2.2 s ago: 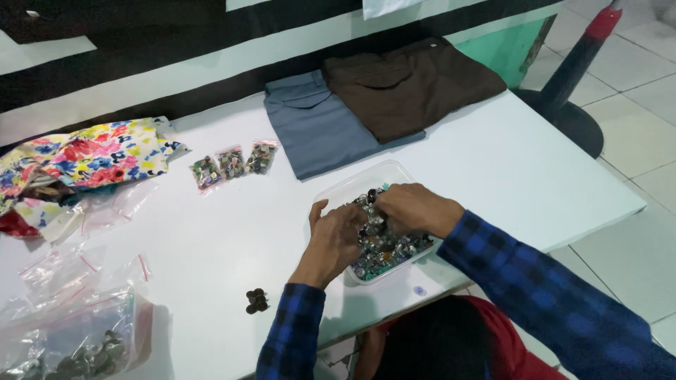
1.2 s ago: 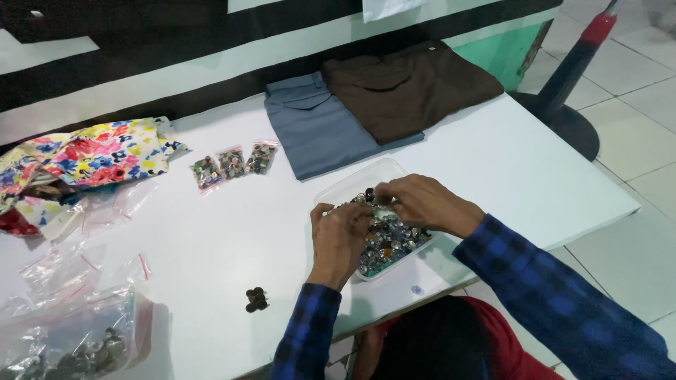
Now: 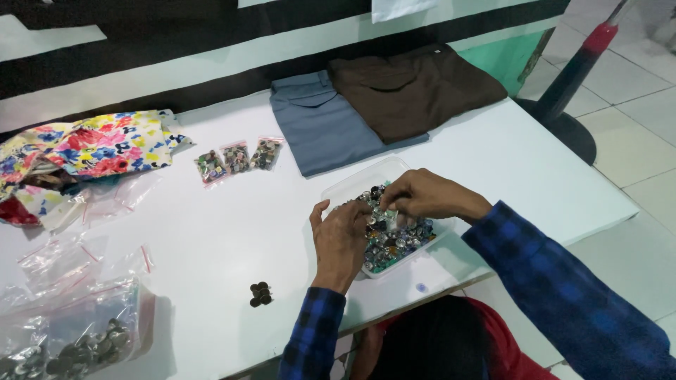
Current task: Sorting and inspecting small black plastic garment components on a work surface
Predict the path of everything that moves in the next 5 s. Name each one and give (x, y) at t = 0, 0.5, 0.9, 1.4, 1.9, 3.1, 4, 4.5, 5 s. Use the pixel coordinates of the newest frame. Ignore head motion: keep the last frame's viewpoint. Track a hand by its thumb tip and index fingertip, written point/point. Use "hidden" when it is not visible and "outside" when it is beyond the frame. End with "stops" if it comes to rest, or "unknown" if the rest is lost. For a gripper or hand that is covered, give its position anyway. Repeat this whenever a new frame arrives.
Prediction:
left hand: (367, 218)/(370, 214) (357, 210)/(357, 204) stops
right hand: (392, 207)/(381, 210) (411, 198)/(400, 191) (390, 204)/(381, 202) (386, 204)/(378, 199) (397, 178)/(392, 180) (385, 190)/(375, 191) (385, 199)/(378, 197) (380, 206)/(373, 205) (388, 205)/(382, 204)

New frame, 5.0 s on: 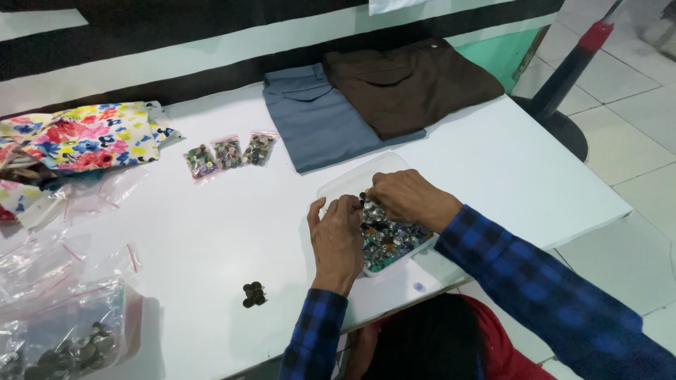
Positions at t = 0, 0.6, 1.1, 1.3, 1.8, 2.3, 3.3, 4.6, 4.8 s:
left hand: (355, 213)/(359, 207) (358, 214)/(360, 209) (357, 213)/(360, 208) (356, 213)/(360, 208) (355, 209)/(358, 204) (356, 208)/(358, 204) (356, 209)/(360, 204) (235, 325)/(232, 322) (238, 321)/(236, 313)
right hand: (388, 202)/(381, 201) (384, 206)/(383, 201) (386, 190)/(373, 190) (385, 201)/(374, 202) (388, 206)/(385, 208) (378, 209)/(379, 206) (377, 191)/(364, 194) (255, 318)/(252, 310) (255, 318)/(248, 314)

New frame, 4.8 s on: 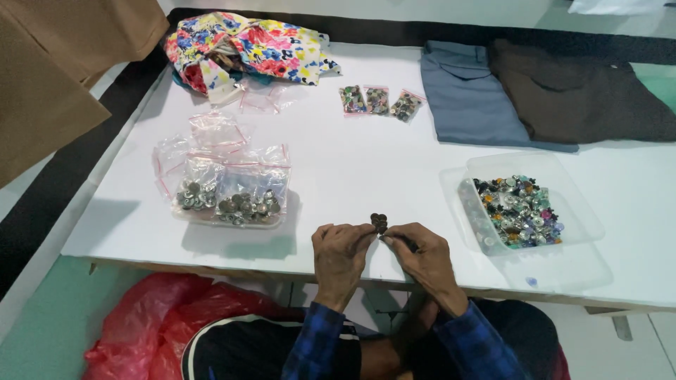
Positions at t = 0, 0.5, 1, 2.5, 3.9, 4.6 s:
small clear zip bag: hidden hidden hidden (281, 155) (354, 168) (412, 200)
left hand: (371, 236)/(374, 228) (372, 239)/(368, 224) (371, 241)/(370, 225) (335, 204)/(316, 178) (345, 174)/(350, 173) (409, 198)/(410, 197)
right hand: (388, 238)/(386, 232) (389, 239)/(392, 224) (390, 238)/(391, 221) (315, 164)/(278, 148) (381, 171)/(369, 170) (417, 204)/(413, 175)

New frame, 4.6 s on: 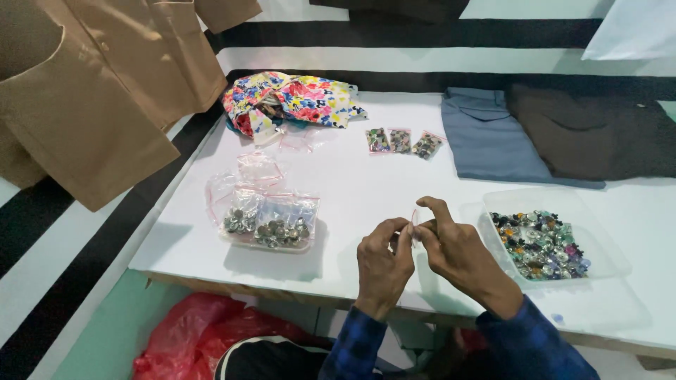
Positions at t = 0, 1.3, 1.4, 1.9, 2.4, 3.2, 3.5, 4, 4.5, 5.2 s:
small clear zip bag: (414, 228) (420, 241) (417, 246) (369, 246) (367, 246) (377, 240) (380, 240) (379, 242) stops
left hand: (411, 227)/(413, 226) (415, 259)/(419, 249) (410, 259)/(411, 251) (361, 252)/(365, 250) (356, 257)/(358, 252) (376, 248)/(373, 243) (376, 249)/(372, 243) (378, 246)/(376, 243) (367, 247)/(364, 246) (366, 251)/(365, 246)
right hand: (420, 232)/(415, 207) (441, 255)/(426, 254) (436, 256)/(423, 255) (416, 252)/(403, 234) (407, 265)/(406, 256) (405, 262)/(404, 257) (411, 242)/(408, 233) (391, 238)/(380, 226) (406, 254)/(404, 242) (413, 256)/(409, 244)

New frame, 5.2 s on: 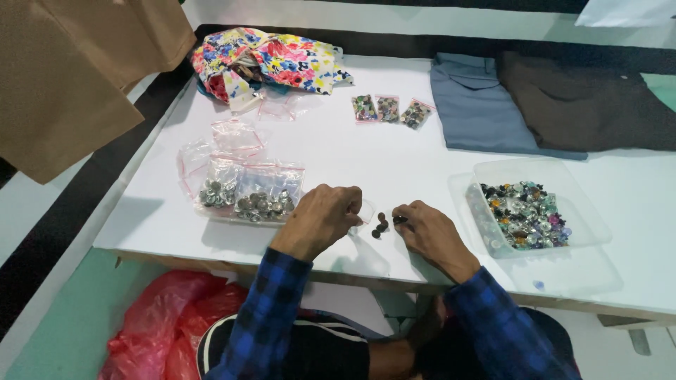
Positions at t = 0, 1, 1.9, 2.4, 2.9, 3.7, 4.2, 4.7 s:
small clear zip bag: (362, 214) (368, 214) (361, 217) (365, 218) (355, 215) (360, 219) (375, 219) (380, 218)
bunch of dark round buttons: (381, 225) (381, 225) (381, 225) (381, 225) (377, 233) (357, 231) (375, 228) (381, 226)
left hand: (353, 222)/(353, 217) (364, 223)/(363, 219) (353, 222)/(351, 219) (367, 221)/(361, 216) (350, 221)/(348, 214) (362, 219)/(356, 217) (377, 216)/(369, 197) (385, 202)/(373, 199)
right hand: (400, 227)/(396, 215) (378, 214)/(373, 205) (396, 224)/(387, 220) (374, 212)/(364, 198) (379, 238)/(372, 229) (373, 213)/(360, 197) (386, 216)/(376, 185) (392, 202)/(387, 191)

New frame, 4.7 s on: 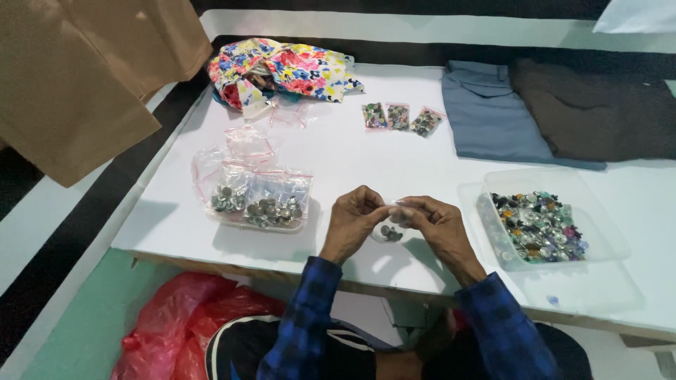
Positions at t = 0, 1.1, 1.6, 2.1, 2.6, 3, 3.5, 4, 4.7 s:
small clear zip bag: (390, 225) (372, 210) (222, 180) (231, 184) (228, 186) (229, 185) (226, 182) (229, 187) (229, 187)
bunch of dark round buttons: (391, 233) (367, 224) (214, 194) (231, 192) stops
left hand: (396, 209)/(384, 206) (358, 211)/(352, 201) (209, 174)/(196, 170) (237, 183)/(214, 170) (226, 185)/(200, 170) (218, 192)/(219, 184) (206, 193)/(203, 176) (204, 198)/(199, 181) (350, 228)/(348, 227)
right hand: (402, 209)/(397, 198) (382, 189)/(378, 186) (229, 157)/(229, 151) (234, 165)/(222, 160) (238, 171)/(226, 162) (238, 171)/(229, 163) (230, 156)/(226, 147) (236, 150)/(230, 142) (350, 179)/(351, 178)

